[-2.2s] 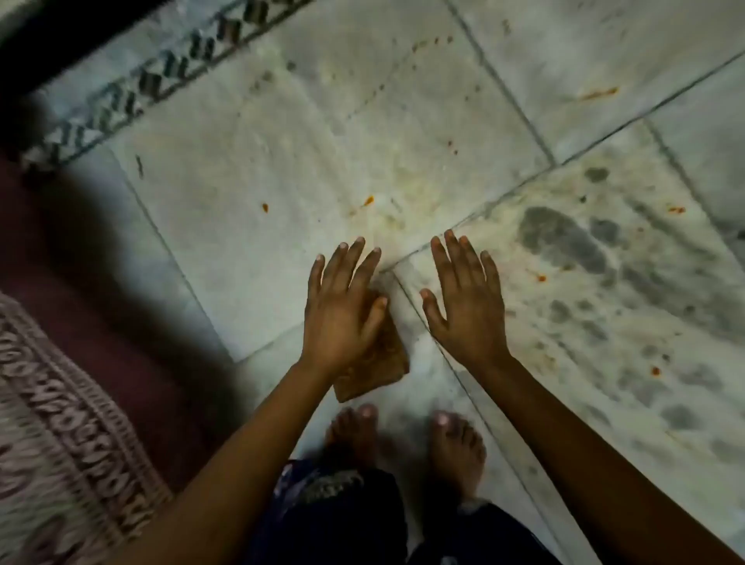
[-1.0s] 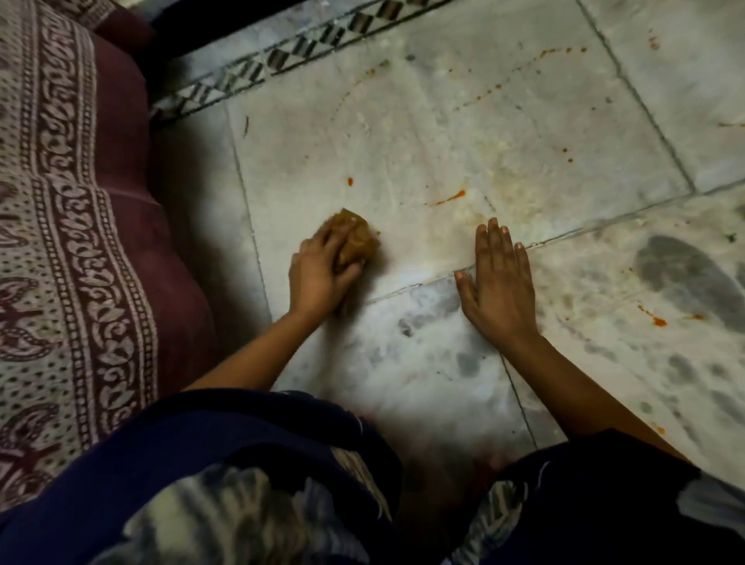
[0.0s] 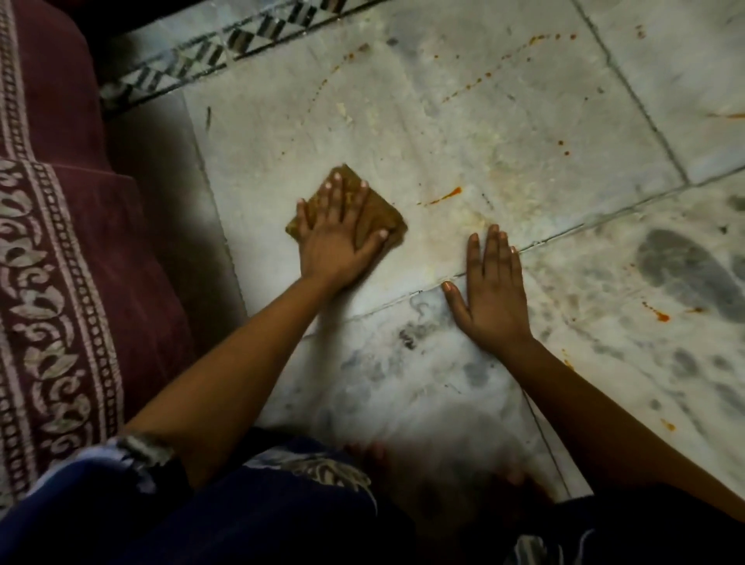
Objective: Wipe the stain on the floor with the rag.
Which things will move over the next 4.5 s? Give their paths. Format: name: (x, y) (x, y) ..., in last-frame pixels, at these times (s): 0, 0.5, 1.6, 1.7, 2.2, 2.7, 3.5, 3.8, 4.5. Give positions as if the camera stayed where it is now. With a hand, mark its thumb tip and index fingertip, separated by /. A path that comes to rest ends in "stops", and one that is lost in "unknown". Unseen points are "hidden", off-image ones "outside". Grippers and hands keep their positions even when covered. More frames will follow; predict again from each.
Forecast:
mustard brown rag: (347, 218) (334, 178) (440, 167) (450, 206) (455, 196) (434, 209) (257, 136) (260, 187) (298, 94)
left hand: (383, 230)/(363, 185) (371, 187)/(341, 144) (468, 190)/(458, 145) (470, 237)/(470, 189) (473, 226)/(469, 179) (451, 234)/(446, 184) (294, 147)/(279, 115) (287, 205)/(272, 163) (336, 106)/(315, 73)
right hand: (445, 277)/(477, 235) (464, 248)/(507, 206) (484, 247)/(533, 207) (481, 247)/(530, 206) (481, 248)/(526, 208) (488, 254)/(528, 205) (428, 192)/(468, 150) (423, 191)/(465, 156) (423, 186)/(462, 152)

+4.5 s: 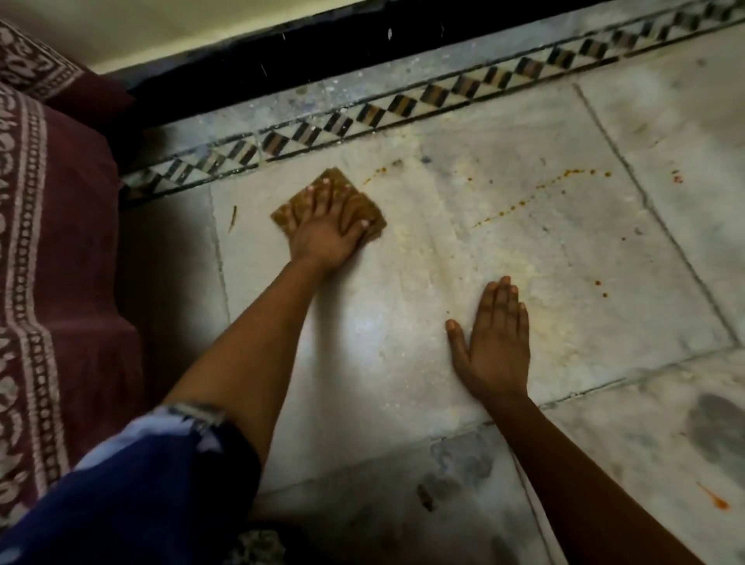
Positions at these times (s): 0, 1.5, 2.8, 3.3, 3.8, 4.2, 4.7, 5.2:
mustard brown rag: (329, 214) (391, 175) (518, 204) (548, 171) (602, 170) (572, 151) (595, 184) (618, 217)
left hand: (365, 220)/(347, 184) (422, 182)/(408, 150) (546, 234)/(544, 188) (579, 207)/(571, 165) (629, 204)/(627, 167) (601, 175)/(599, 137) (633, 215)/(633, 172) (649, 254)/(649, 213)
right hand: (453, 316)/(495, 281) (474, 297)/(512, 266) (584, 304)/(648, 289) (583, 305)/(639, 291) (581, 307)/(637, 290) (581, 307)/(634, 291) (584, 306)/(636, 293) (605, 322)/(665, 311)

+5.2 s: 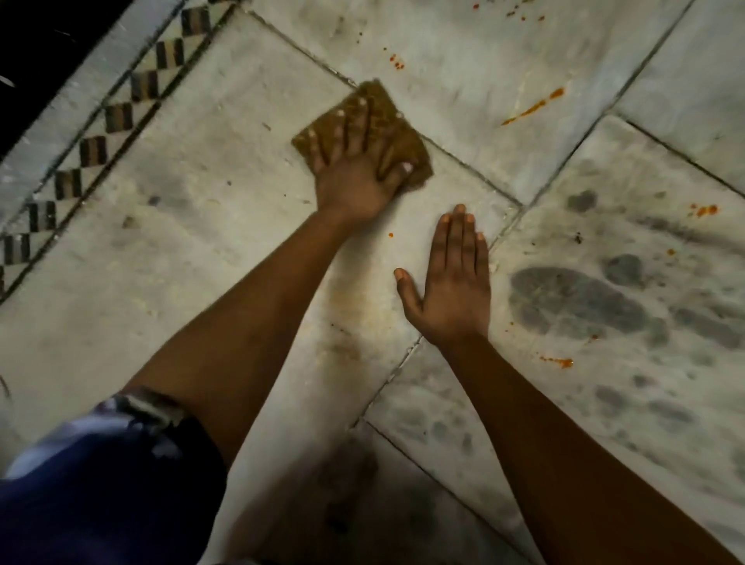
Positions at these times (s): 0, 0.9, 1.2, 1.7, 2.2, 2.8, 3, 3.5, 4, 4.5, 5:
mustard brown rag: (364, 144) (341, 150) (247, 204) (305, 270) (238, 207) (233, 372) (214, 329) (293, 159) outside (399, 31) (404, 14)
left hand: (410, 166)/(391, 120) (388, 177)/(370, 124) (289, 227)/(265, 171) (340, 301)/(337, 247) (278, 222)/(259, 184) (206, 335)/(242, 333) (155, 272)/(217, 279) (287, 80)/(296, 95) outside (448, 54)/outside (448, 41)/outside
right hand: (403, 262)/(450, 216) (402, 263)/(451, 214) (401, 261)/(451, 213) (402, 263)/(449, 215) (398, 267)/(449, 216) (371, 298)/(416, 239) (381, 277)/(431, 207) (519, 231)/(568, 148) (510, 158)/(580, 109) (492, 141)/(571, 103) (494, 141)/(570, 107)

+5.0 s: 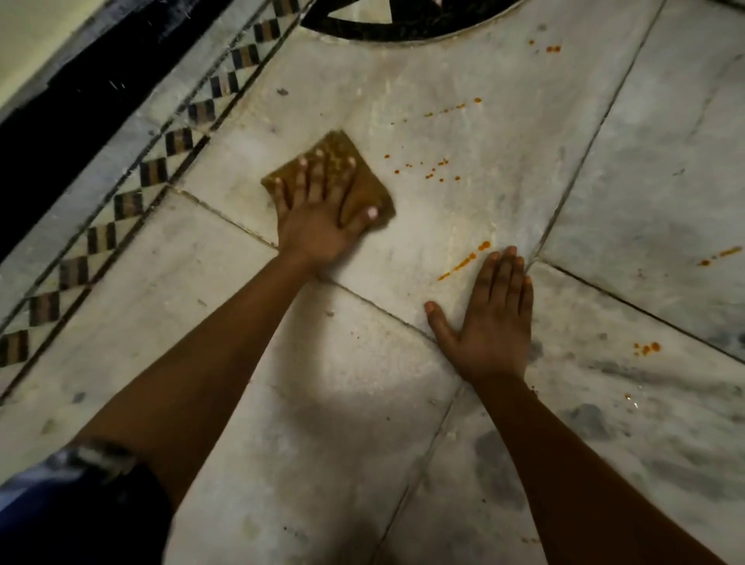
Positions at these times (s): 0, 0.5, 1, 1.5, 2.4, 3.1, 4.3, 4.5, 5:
mustard brown rag: (329, 188) (329, 179) (343, 145) (356, 147) (404, 116) (446, 47) (554, 75) (504, 53) (462, 74)
left hand: (374, 208)/(348, 158) (369, 203)/(347, 151) (384, 164)/(360, 119) (403, 166)/(377, 120) (437, 138)/(428, 92) (480, 64)/(467, 25) (570, 100)/(580, 63) (522, 73)/(524, 35) (485, 95)/(478, 58)
right hand: (432, 298)/(499, 256) (433, 297)/(500, 257) (433, 298)/(497, 259) (432, 299)/(497, 254) (512, 205)/(554, 171) stops

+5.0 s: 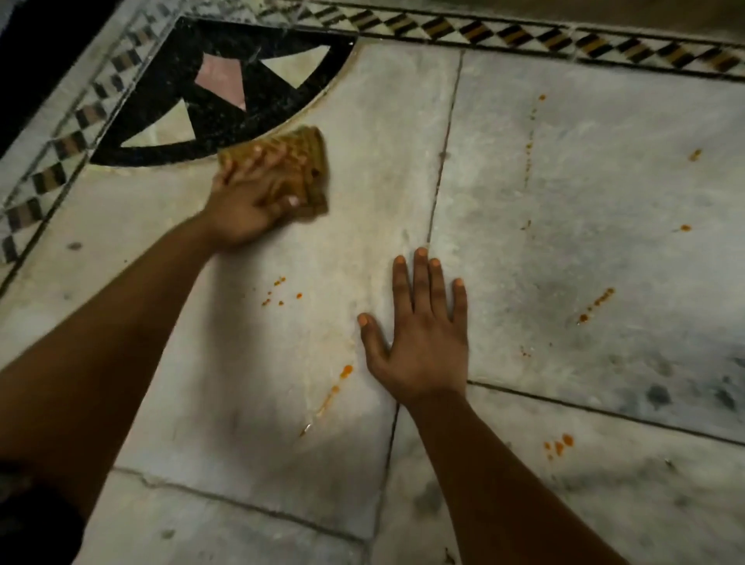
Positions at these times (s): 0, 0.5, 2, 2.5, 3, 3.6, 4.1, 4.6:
mustard brown rag: (277, 177) (205, 262) (299, 444) (303, 440) (309, 360) (231, 289) (187, 316) (262, 391)
left hand: (306, 195)/(294, 154) (243, 284)/(219, 233) (350, 488)/(334, 399) (350, 491)/(334, 399) (368, 393)/(339, 324) (286, 306)/(246, 259) (238, 331)/(204, 278) (299, 416)/(286, 369)
right hand: (366, 311)/(403, 260) (368, 314)/(404, 255) (416, 378)/(441, 322) (412, 381)/(437, 322) (410, 378)/(437, 319) (408, 378)/(437, 319) (410, 397)/(435, 318) (409, 367)/(432, 319)

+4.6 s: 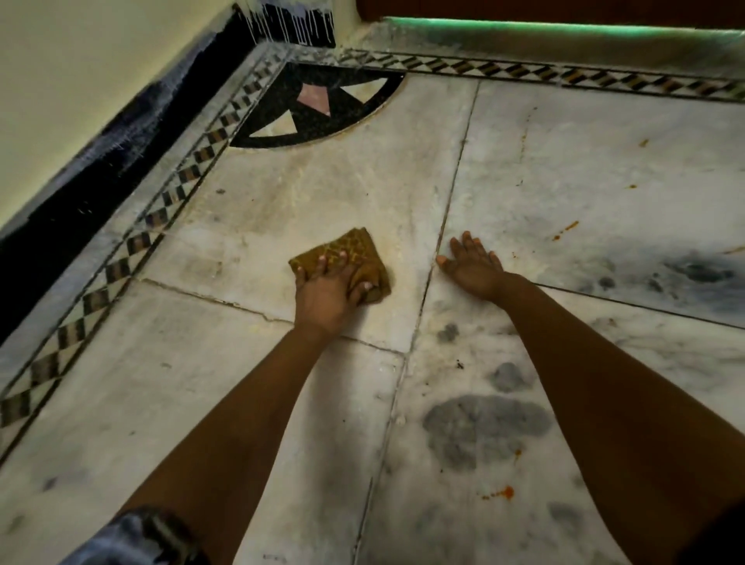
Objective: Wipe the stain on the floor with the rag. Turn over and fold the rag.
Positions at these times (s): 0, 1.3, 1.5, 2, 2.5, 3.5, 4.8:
mustard brown rag: (342, 267) outside outside (674, 430) (721, 509) outside (708, 468)
left hand: (366, 280)/(356, 260) outside outside (609, 398)/(652, 385) (685, 398)/(651, 355) outside (688, 425)/(729, 439)
right hand: (437, 259)/(453, 239) outside outside outside/(709, 430) outside outside outside/(684, 412)

